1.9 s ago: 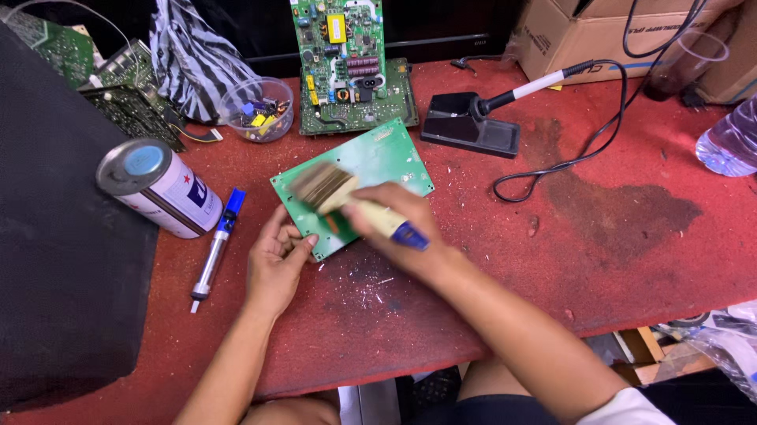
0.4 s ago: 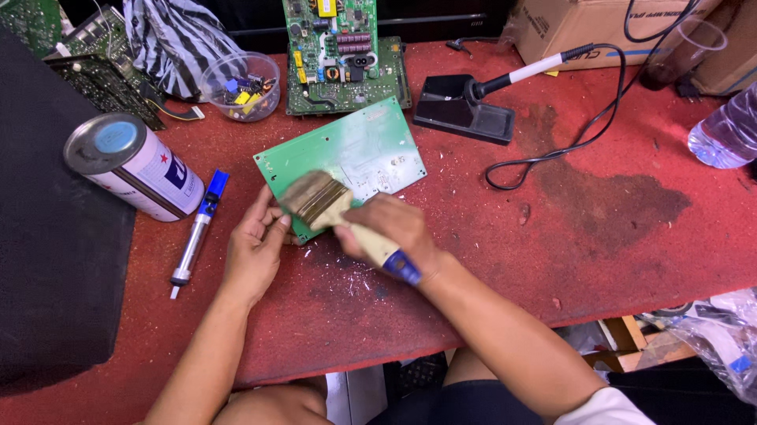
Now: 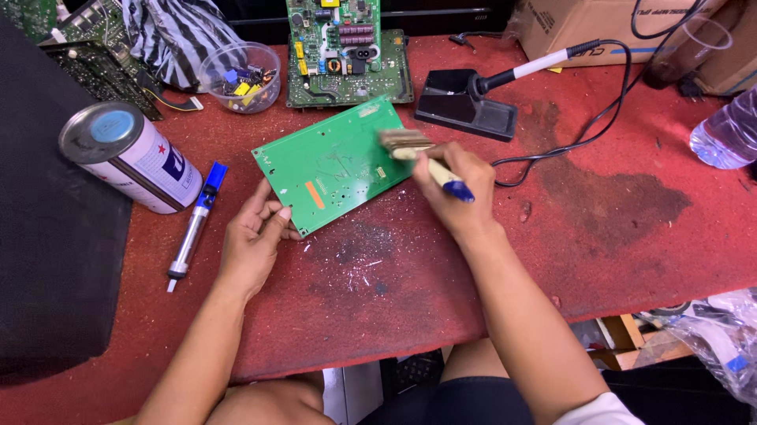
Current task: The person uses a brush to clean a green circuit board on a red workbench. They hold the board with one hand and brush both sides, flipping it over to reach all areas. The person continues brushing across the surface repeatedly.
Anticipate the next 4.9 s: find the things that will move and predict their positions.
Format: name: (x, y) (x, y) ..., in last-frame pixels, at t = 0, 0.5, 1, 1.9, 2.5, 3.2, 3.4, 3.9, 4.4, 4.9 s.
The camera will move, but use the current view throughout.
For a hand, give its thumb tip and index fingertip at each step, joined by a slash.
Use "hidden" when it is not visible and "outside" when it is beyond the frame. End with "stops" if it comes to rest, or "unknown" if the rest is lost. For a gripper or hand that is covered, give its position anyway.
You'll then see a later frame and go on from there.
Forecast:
paintbrush with cream handle and blue tip: (426, 163) (369, 229) (386, 228) (448, 158) (458, 148) (456, 121) (476, 162) (383, 151) (355, 231) (363, 256)
right hand: (419, 157)/(424, 157) (359, 239)/(360, 222) (377, 220)/(382, 213) (441, 158)/(448, 148) (450, 159)/(449, 139) (448, 126)/(453, 112) (468, 166)/(470, 154) (378, 156)/(380, 139) (349, 239)/(339, 219) (354, 269)/(350, 248)

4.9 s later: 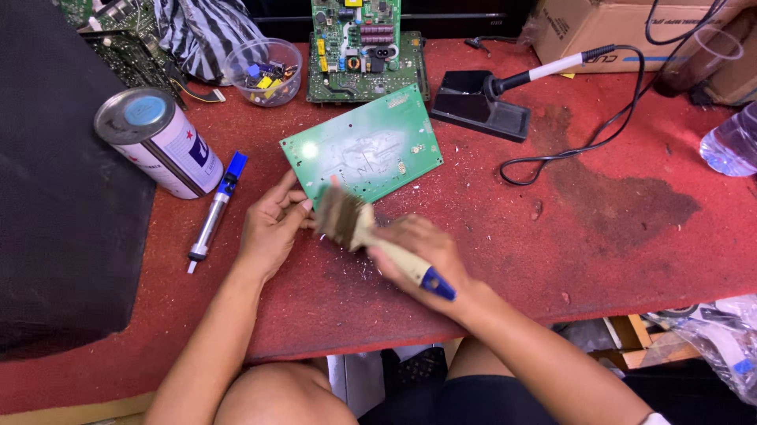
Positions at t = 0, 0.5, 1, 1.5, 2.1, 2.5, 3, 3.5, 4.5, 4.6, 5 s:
green circuit board: (362, 151) (362, 154) (379, 160) (382, 194) (379, 206) (379, 205) stops
paintbrush with cream handle and blue tip: (382, 243) (441, 205) (514, 189) (527, 237) (489, 185) (428, 171) (423, 160) (410, 156) (413, 148) (419, 143) (416, 148)
left hand: (307, 206)/(296, 169) (309, 208)/(300, 170) (303, 198)/(307, 183) (292, 203)/(303, 183) (314, 214)/(304, 185) stops
right hand: (374, 256)/(370, 235) (435, 215)/(437, 200) (506, 188)/(513, 175) (502, 232)/(507, 221) (474, 197)/(488, 172) (423, 181)/(416, 171) (422, 174)/(414, 160) (403, 170)/(399, 158) (408, 163)/(404, 146) stops

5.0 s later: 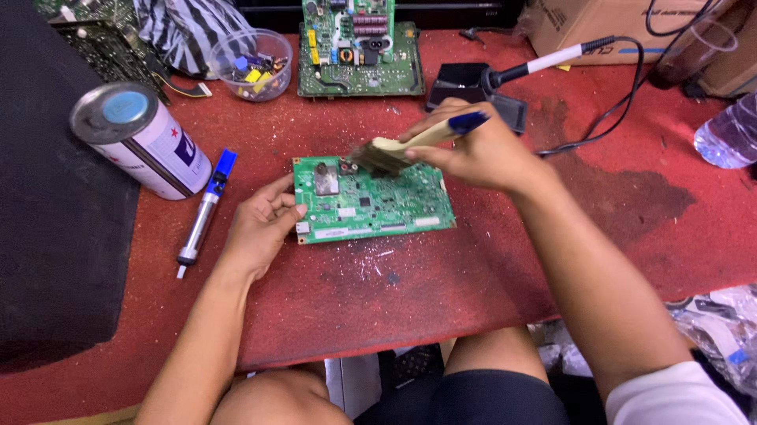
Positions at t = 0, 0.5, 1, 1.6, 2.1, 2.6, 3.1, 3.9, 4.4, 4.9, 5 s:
paintbrush with cream handle and blue tip: (415, 143) (417, 147) (413, 144) (421, 139) (414, 136) (420, 125) (412, 127) (423, 151) (424, 154) (410, 172) (432, 156)
right hand: (406, 158)/(406, 139) (410, 163)/(409, 146) (404, 159)/(403, 143) (414, 152)/(413, 138) (404, 152)/(399, 139) (408, 141)/(405, 129) (401, 142)/(398, 131) (412, 164)/(406, 158) (415, 171)/(406, 159) (406, 187)/(392, 175) (423, 171)/(413, 159)

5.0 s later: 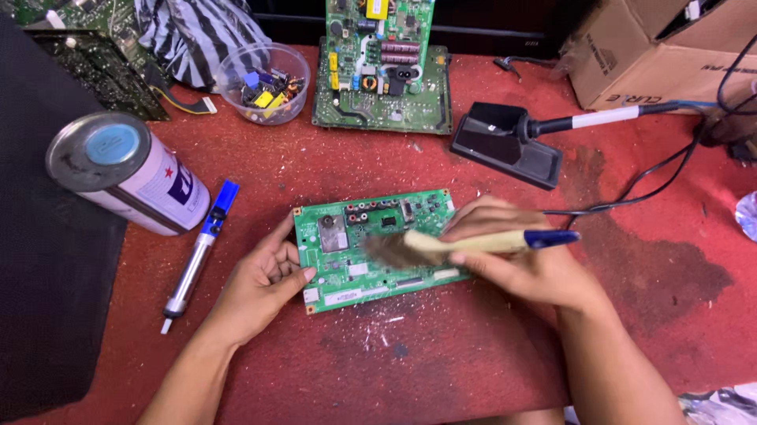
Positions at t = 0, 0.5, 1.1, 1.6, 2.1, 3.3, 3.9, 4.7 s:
green circuit board: (381, 249) (383, 251) (384, 254) (384, 254) (384, 253) (388, 252) (390, 245) (389, 229)
paintbrush with cream handle and blue tip: (465, 244) (460, 233) (471, 230) (435, 242) (457, 228) (461, 246) (481, 222) (462, 196)
left hand: (312, 274)/(295, 212) (315, 277)/(295, 211) (317, 282)/(292, 211) (317, 282)/(292, 210) (318, 281)/(294, 212) (316, 286)/(293, 211) (318, 275)/(291, 210) (324, 255)/(306, 206)
right hand: (453, 262)/(441, 242) (451, 249)/(442, 229) (462, 244)/(450, 226) (428, 259)/(418, 235) (446, 243)/(440, 226) (454, 257)/(443, 246) (469, 235)/(465, 223) (458, 211)/(449, 195)

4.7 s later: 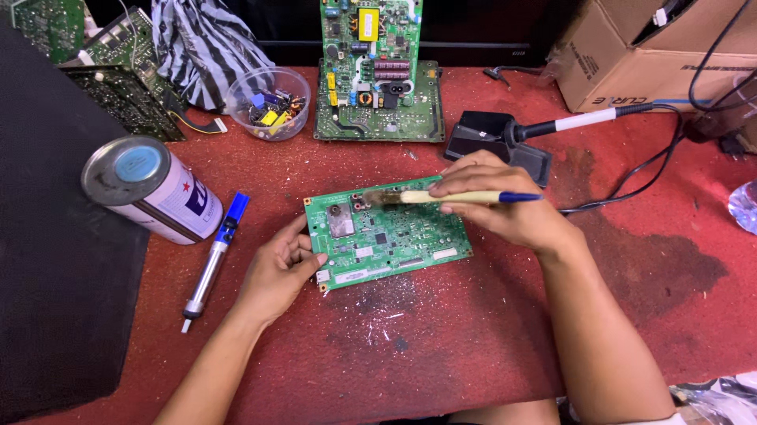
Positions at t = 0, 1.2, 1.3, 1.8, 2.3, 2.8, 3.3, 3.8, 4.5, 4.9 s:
green circuit board: (387, 233) (382, 231) (382, 233) (379, 231) (378, 231) (378, 231) (374, 229) (376, 219) stops
paintbrush with cream handle and blue tip: (446, 197) (489, 156) (474, 178) (480, 197) (483, 189) (414, 226) (413, 221) (416, 191) (363, 171) (457, 133)
right hand: (443, 211)/(434, 196) (468, 158)/(473, 147) (460, 178)/(460, 172) (468, 196)/(468, 190) (470, 187)/(469, 179) (401, 229)/(401, 220) (400, 223)/(400, 215) (399, 204)/(397, 185) (348, 193)/(341, 174) (451, 154)/(439, 131)

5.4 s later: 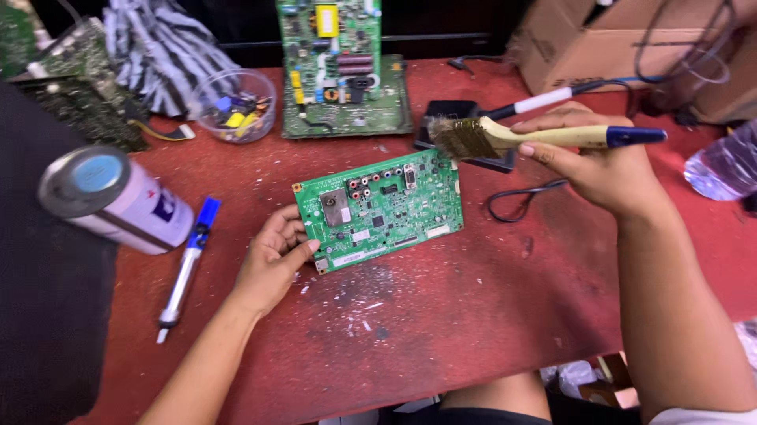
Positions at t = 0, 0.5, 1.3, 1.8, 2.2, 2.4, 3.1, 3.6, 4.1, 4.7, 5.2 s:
green circuit board: (380, 209) (389, 202) (389, 203) (392, 202) stops
paintbrush with cream handle and blue tip: (536, 137) (540, 217) (463, 251) (457, 251) (437, 263) (460, 251) (382, 248) (371, 265) (356, 217) (392, 256) (434, 267)
left hand: (318, 244)/(312, 212) (327, 237)/(316, 192) (324, 235)/(314, 190) (328, 233)/(320, 188) (326, 234)/(319, 191) (325, 233)/(319, 191) (336, 260)/(318, 190) stops
right hand: (524, 150)/(521, 131) (524, 222)/(528, 208) (448, 258)/(445, 250) (448, 264)/(444, 258) (432, 276)/(431, 274) (446, 255)/(445, 246) (371, 254)/(369, 244) (356, 270)/(354, 260) (345, 223)/(341, 213) (379, 261)/(375, 250) (422, 272)/(423, 270)

